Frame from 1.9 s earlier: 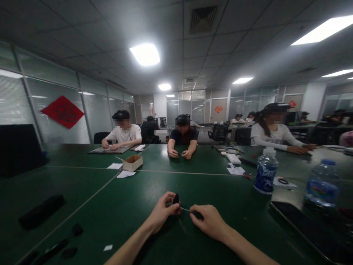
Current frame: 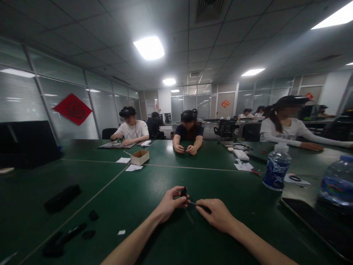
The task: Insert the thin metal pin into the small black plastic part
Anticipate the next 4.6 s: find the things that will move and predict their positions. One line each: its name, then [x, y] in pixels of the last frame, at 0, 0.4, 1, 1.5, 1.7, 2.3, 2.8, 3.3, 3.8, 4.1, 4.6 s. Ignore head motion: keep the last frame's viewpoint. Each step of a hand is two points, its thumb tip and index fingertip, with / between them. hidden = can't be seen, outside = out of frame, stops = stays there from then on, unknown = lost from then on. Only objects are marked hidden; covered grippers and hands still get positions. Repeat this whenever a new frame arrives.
black-handled thin metal pin tool: [201, 206] [202, 206] [201, 206] [201, 206] [201, 206] [201, 205] [202, 206] [201, 205] [201, 208] [200, 206] [206, 191]
left hand: [187, 197]/[186, 188] [187, 198]/[187, 191] [187, 196]/[186, 192] [184, 191]/[184, 192] [184, 191]/[184, 192] [184, 192]/[183, 185] [184, 192]/[185, 189] [185, 194]/[185, 187] [187, 197]/[188, 193] [187, 194]/[187, 194] [187, 193]/[188, 192]
right hand: [198, 207]/[195, 208] [198, 207]/[195, 208] [198, 207]/[195, 209] [198, 207]/[195, 208] [198, 207]/[195, 207] [198, 207]/[196, 207] [199, 207]/[196, 208] [199, 207]/[197, 208] [198, 208]/[198, 211] [198, 205]/[198, 209] [202, 187]/[200, 194]

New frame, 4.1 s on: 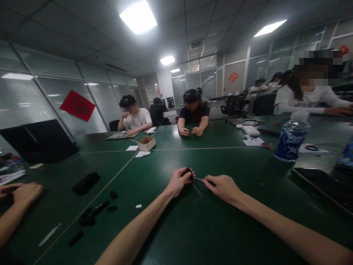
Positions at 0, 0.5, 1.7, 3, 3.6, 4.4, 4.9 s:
black-handled thin metal pin tool: [207, 181] [212, 168] [204, 179] [203, 180] [201, 182] stops
left hand: [193, 172]/[194, 172] [193, 171]/[194, 170] [186, 165]/[186, 166] [183, 164]/[185, 172] stops
right hand: [205, 181]/[205, 184] [208, 164]/[206, 171] [203, 179]/[199, 175] [202, 182]/[197, 179] [203, 186]/[198, 182] [203, 185]/[196, 182] [201, 186]/[195, 181]

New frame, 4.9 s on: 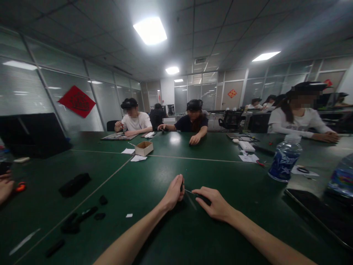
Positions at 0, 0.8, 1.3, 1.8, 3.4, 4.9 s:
black-handled thin metal pin tool: [198, 194] [198, 194] [198, 194] [198, 195] [191, 199] [193, 200]
right hand: [197, 198]/[191, 192] [195, 197]/[192, 193] [196, 197]/[191, 194] [197, 197]/[191, 193] [186, 194]/[185, 198] [190, 194]/[186, 199]

